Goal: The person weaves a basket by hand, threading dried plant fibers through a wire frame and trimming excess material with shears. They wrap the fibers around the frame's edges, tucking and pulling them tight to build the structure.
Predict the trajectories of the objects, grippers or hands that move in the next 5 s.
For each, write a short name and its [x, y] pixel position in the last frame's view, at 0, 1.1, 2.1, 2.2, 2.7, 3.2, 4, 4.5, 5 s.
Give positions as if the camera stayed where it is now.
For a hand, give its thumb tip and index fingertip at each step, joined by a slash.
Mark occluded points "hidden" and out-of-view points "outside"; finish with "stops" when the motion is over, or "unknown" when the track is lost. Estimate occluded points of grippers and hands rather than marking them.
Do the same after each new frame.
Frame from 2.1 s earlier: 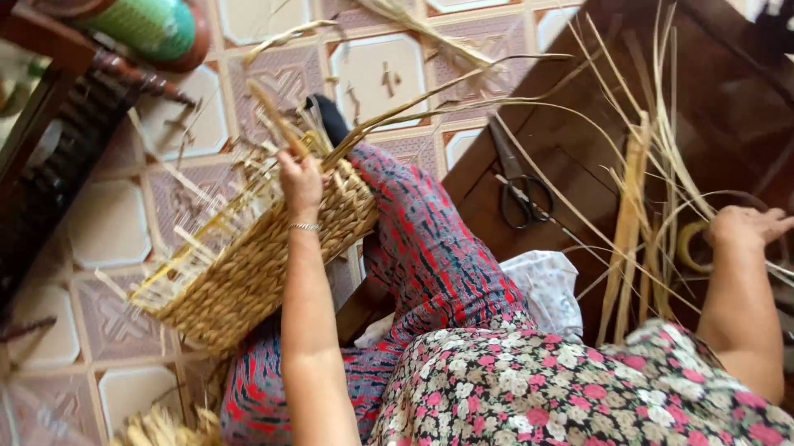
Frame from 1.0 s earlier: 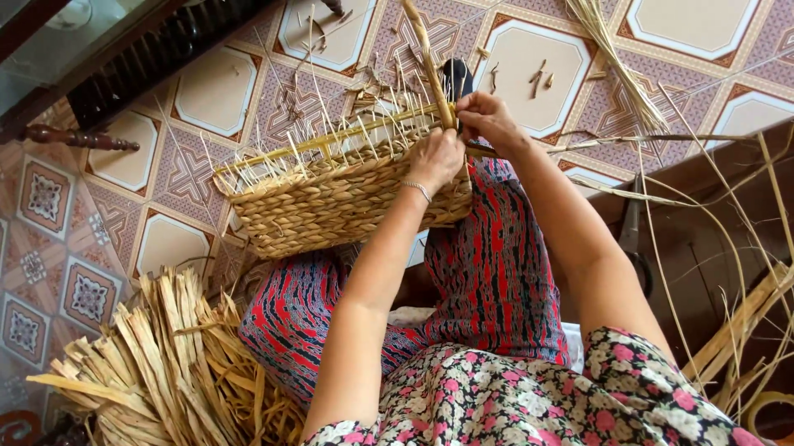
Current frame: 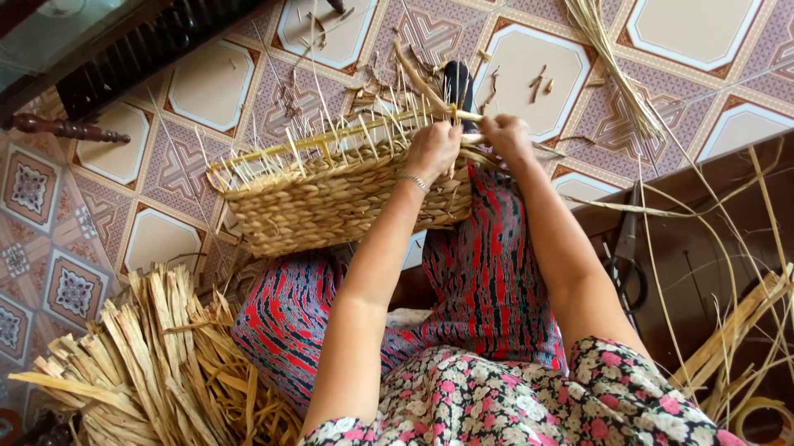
woven basket with yellow wire frame: [341, 186] [397, 216] [376, 242] [379, 244] [378, 244] [391, 233] [369, 254] [383, 245] [386, 240]
thick tan fiber strand: [434, 99] [398, 195] [371, 233] [380, 234] [360, 243] [358, 244] [361, 269] [399, 283] [384, 272]
thin dark fiber strands: [490, 155] [414, 259] [344, 290] [330, 292] [333, 244] [353, 238] [326, 257] [347, 243] [351, 236]
left hand: [456, 133]/[452, 149] [320, 209]/[311, 224] [309, 247]/[310, 263] [313, 247]/[313, 265] [322, 275]/[322, 260] [321, 260]/[315, 263] [319, 276]/[328, 257] [337, 262]/[330, 259] [319, 267]/[316, 261]
right hand: [479, 124]/[477, 133] [493, 166]/[479, 145] [334, 302]/[313, 278] [325, 293]/[314, 275] [347, 226]/[351, 225] [375, 223]/[393, 224] [322, 250]/[323, 249] [355, 237]/[369, 221] [375, 221]/[393, 212]

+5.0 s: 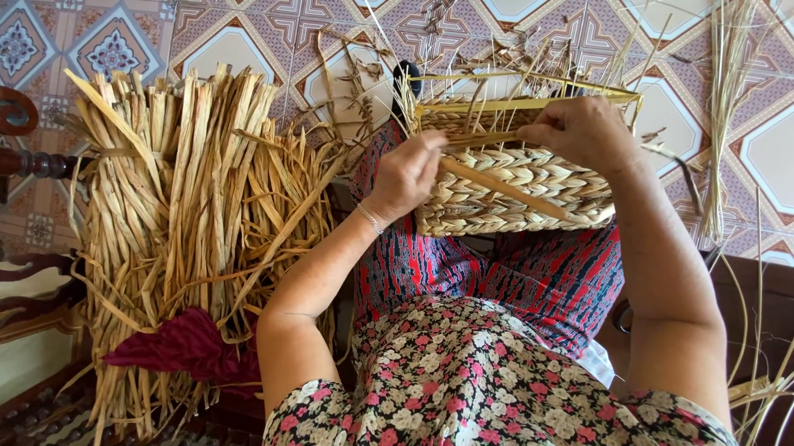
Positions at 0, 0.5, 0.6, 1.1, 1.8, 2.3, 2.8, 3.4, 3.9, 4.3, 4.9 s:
thick tan fiber strand: [502, 190] [495, 199] [488, 193] [480, 181] [496, 131] [486, 151] [498, 151] [517, 198] [500, 175] [494, 167] [577, 157]
thin dark fiber strands: [486, 138] [460, 144] [459, 148] [493, 155] [501, 186] [497, 189] [491, 168] [510, 135] [491, 140] [502, 149] hidden
left hand: [436, 150]/[441, 142] [438, 153]/[431, 149] [440, 138]/[431, 134] [450, 135]/[448, 140] [469, 146]/[470, 134] [457, 136]/[450, 132] [464, 133]/[468, 135] [479, 154]/[472, 146] [464, 141]/[461, 142] [463, 125]/[483, 94] [469, 151]/[498, 130]
right hand: [520, 136]/[537, 138] [465, 141]/[495, 141] [466, 149]/[495, 151] [489, 188]/[496, 172] [522, 116]/[530, 122] [481, 149]/[500, 141] [502, 178]/[516, 169] [532, 133]/[534, 131] [489, 141]/[510, 138] [496, 177]/[513, 149] [537, 150]/[557, 154]

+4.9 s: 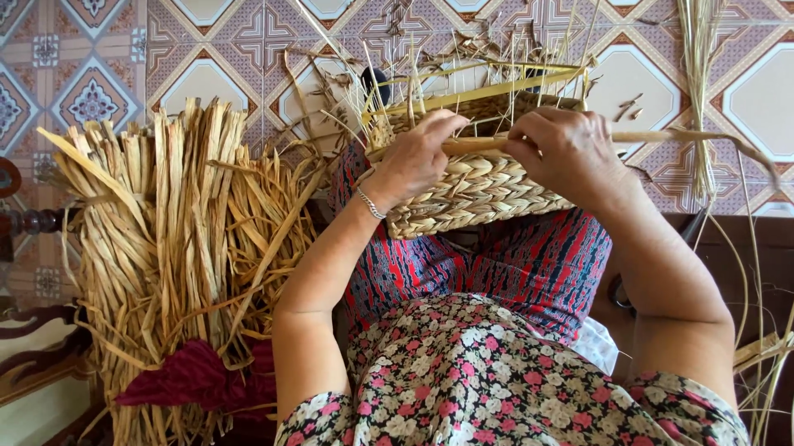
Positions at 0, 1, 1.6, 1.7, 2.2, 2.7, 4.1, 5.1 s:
thick tan fiber strand: [546, 140] [523, 134] [528, 124] [528, 125] [509, 153] [559, 167] [591, 169] [601, 189]
thin dark fiber strands: hidden [479, 161] [509, 159] [516, 160] [533, 115] [458, 86] [436, 130] [486, 147]
left hand: [440, 147]/[466, 123] [448, 131]/[440, 136] [455, 126]/[449, 123] [456, 135]/[451, 136] [460, 154]/[461, 155] [440, 120]/[457, 123] [448, 94]/[436, 98] [508, 150]/[503, 153]
right hand: [503, 138]/[524, 140] [472, 138]/[498, 136] [546, 177]/[541, 161] [573, 173]/[570, 164] [526, 139]/[527, 137] [475, 170]/[471, 150] [481, 182]/[480, 163] [490, 183]/[489, 169]

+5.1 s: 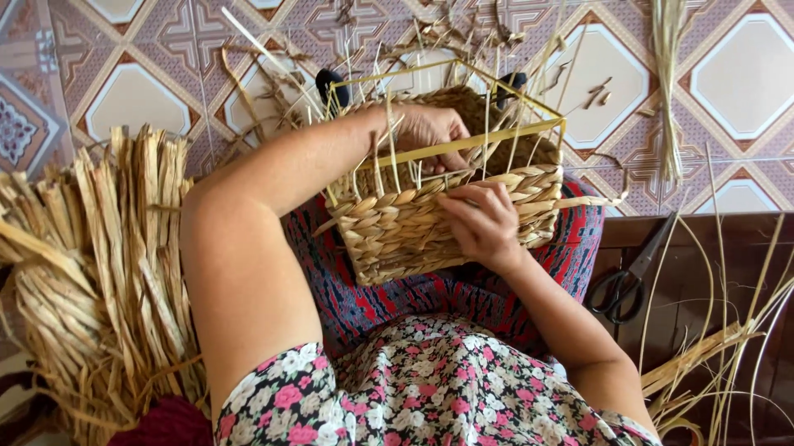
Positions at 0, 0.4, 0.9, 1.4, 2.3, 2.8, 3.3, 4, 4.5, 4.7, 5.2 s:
woven basket with yellow wire frame: [447, 186] [437, 187] [429, 173] [426, 170] [416, 162] [417, 155] [412, 157] stops
thick tan fiber strand: [552, 206] [480, 209] [471, 187] [461, 175] [427, 170] [481, 168] [446, 156] [466, 131] [462, 137] [496, 127] [469, 136]
thin dark fiber strands: [444, 167] [441, 154] [438, 137] [434, 117] [432, 163] [491, 138] [456, 140] [489, 198] [520, 210] [494, 226] [472, 128]
left hand: [465, 169]/[462, 171] [462, 167]/[473, 169] [421, 48]/[424, 55] [360, 167]/[361, 162] [398, 146]/[402, 151] [434, 121]/[423, 123] [419, 138]/[426, 126] [427, 153]/[422, 132] [416, 120]/[416, 82] [418, 121]/[425, 104] [430, 146]/[446, 126]
right hand: [449, 206]/[445, 195] [488, 174]/[489, 155] [492, 182]/[483, 171] [436, 89]/[440, 85] [463, 184]/[474, 186] [536, 139]/[562, 140] [461, 162]/[462, 159] [447, 127]/[466, 124] [466, 131]/[479, 135] [467, 148]/[474, 141] [493, 120]/[493, 122]

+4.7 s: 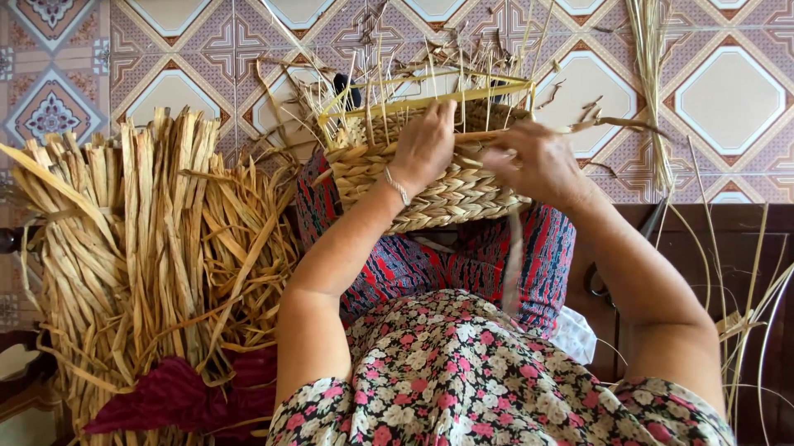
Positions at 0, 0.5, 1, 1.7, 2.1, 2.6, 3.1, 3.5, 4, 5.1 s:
thick tan fiber strand: [521, 133] [495, 139] [520, 170] [502, 153] [500, 151] [519, 162] [495, 143] [506, 147] [512, 139] [515, 147]
thin dark fiber strands: [514, 229] [499, 132] [501, 125] [503, 140] [563, 132] [506, 126] [497, 129] [508, 134] [510, 128] [518, 126]
left hand: [442, 123]/[450, 106] [454, 147]/[471, 129] [471, 145]/[466, 133] [464, 117]/[467, 90] [466, 130]/[479, 118] [495, 150]/[483, 140] [476, 135]/[475, 123] [475, 110]/[487, 103] [480, 124]/[491, 125] [485, 136]/[484, 131]
right hand: [492, 151]/[499, 144] [522, 124]/[522, 126] [521, 111]/[525, 108] [517, 137]/[532, 143] [511, 152]/[524, 149] [520, 108]/[530, 115] [494, 130]/[522, 124] [505, 151]/[522, 135] [526, 138]/[532, 130] [521, 118]/[541, 125]

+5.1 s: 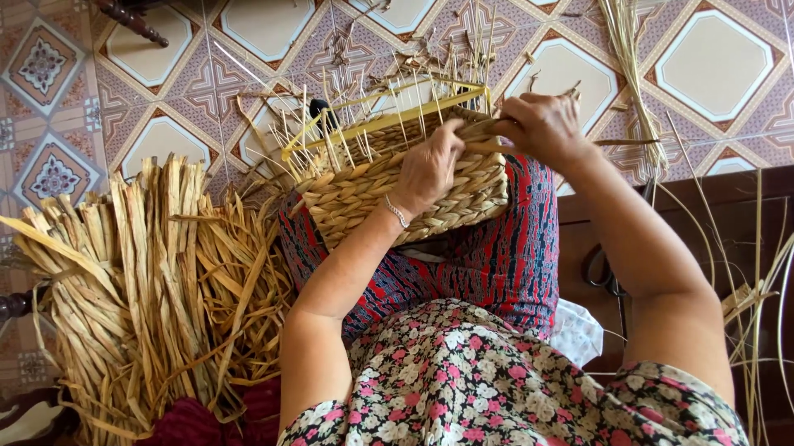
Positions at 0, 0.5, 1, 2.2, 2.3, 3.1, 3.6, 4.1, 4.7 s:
thick tan fiber strand: [490, 147] [492, 139] [484, 111] [464, 95] [462, 90] [468, 102] [504, 114] [439, 134] [443, 152]
thin dark fiber strands: [490, 126] [502, 127] [513, 127] [494, 142] [495, 141] [492, 146] [499, 142] [500, 147] [543, 90]
left hand: [460, 141]/[458, 136] [462, 117]/[457, 81] [481, 125]/[475, 114] [466, 126]/[473, 126] [461, 127]/[476, 122] [466, 133]/[481, 124] [469, 128]/[474, 113] [476, 127]/[480, 119] [468, 144]/[476, 130]
right hand: [493, 119]/[514, 123] [506, 138]/[524, 130] [516, 92]/[539, 79] [503, 108]/[509, 107] [490, 103]/[490, 105] [502, 106]/[495, 113] [554, 96]/[546, 103] [499, 153]/[510, 163] [510, 109]/[506, 116]

